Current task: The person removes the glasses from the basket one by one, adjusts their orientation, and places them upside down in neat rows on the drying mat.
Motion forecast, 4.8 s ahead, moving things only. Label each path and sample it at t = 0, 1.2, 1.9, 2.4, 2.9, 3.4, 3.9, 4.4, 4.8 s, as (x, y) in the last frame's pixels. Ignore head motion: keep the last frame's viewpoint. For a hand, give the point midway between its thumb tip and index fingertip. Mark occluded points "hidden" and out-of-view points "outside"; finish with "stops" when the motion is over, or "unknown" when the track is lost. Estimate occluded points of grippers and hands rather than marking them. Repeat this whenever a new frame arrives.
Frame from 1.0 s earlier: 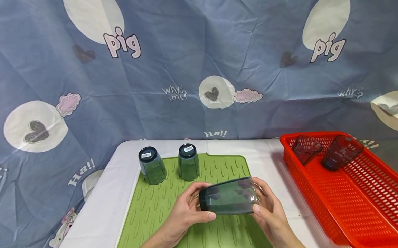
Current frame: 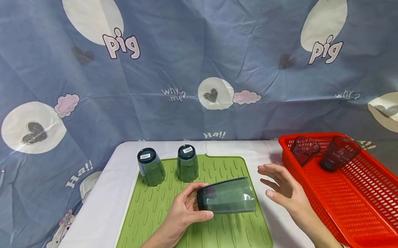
dark blue translucent glass: (226, 196) (223, 196) (216, 189) (212, 185) (212, 184) (214, 177) (216, 173) (220, 170) (222, 168)
left hand: (206, 197) (203, 197) (197, 190) (194, 187) (195, 185) (199, 177) (203, 173) (206, 168) (210, 165)

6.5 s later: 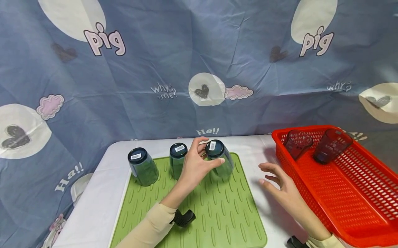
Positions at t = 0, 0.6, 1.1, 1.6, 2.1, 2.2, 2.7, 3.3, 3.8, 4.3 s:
dark blue translucent glass: (220, 159) (225, 157) (226, 158) stops
left hand: (213, 149) (220, 148) (222, 148) (223, 149) (224, 149) (225, 149) (226, 149) (227, 150) (226, 150) (220, 153)

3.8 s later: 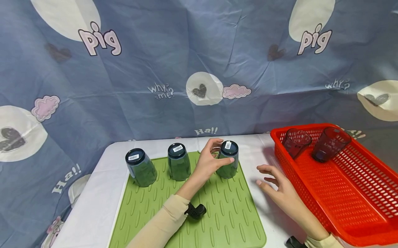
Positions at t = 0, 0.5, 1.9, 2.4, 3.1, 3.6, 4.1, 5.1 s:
left hand: (224, 149) (218, 153) (201, 173) (187, 184) (181, 197) (183, 202) stops
right hand: (253, 175) (253, 175) (252, 176) (252, 176) (253, 176) (251, 178) (240, 188) (257, 199)

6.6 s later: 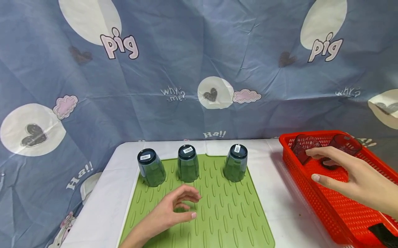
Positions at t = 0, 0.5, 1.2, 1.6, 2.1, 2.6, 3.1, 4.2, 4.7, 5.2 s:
dark blue translucent glass: (303, 149) (303, 149) (303, 149) (303, 149) (303, 149) (303, 149) (305, 149) (306, 150) (308, 148) (311, 146)
right hand: (303, 166) (309, 155) (314, 144) (314, 144) (310, 144) (305, 145) (302, 144) (303, 144) (306, 143) (311, 139)

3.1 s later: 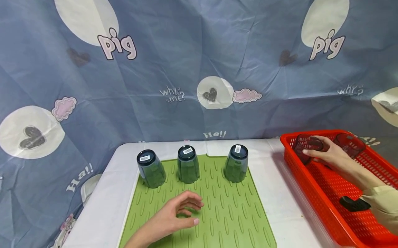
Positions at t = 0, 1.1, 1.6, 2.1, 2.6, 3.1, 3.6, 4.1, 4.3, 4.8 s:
dark blue translucent glass: (307, 149) (307, 150) (309, 149) (313, 147) (316, 145) (320, 143) (326, 140) (330, 139) (333, 139) (333, 138)
right hand: (303, 144) (304, 144) (307, 143) (313, 139) (317, 136) (322, 134) (330, 131) (334, 131) (339, 130) (351, 130)

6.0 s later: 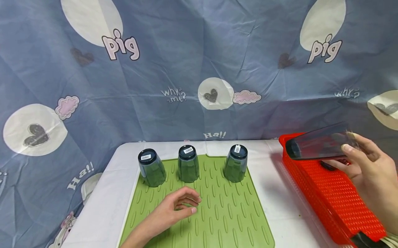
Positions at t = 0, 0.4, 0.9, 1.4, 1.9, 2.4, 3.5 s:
dark blue translucent glass: (321, 143) (311, 144) (300, 149) (293, 149) (292, 150) (289, 151) (276, 158)
right hand: (340, 140) (330, 142) (319, 146) (312, 148) (311, 149) (308, 150) (295, 155)

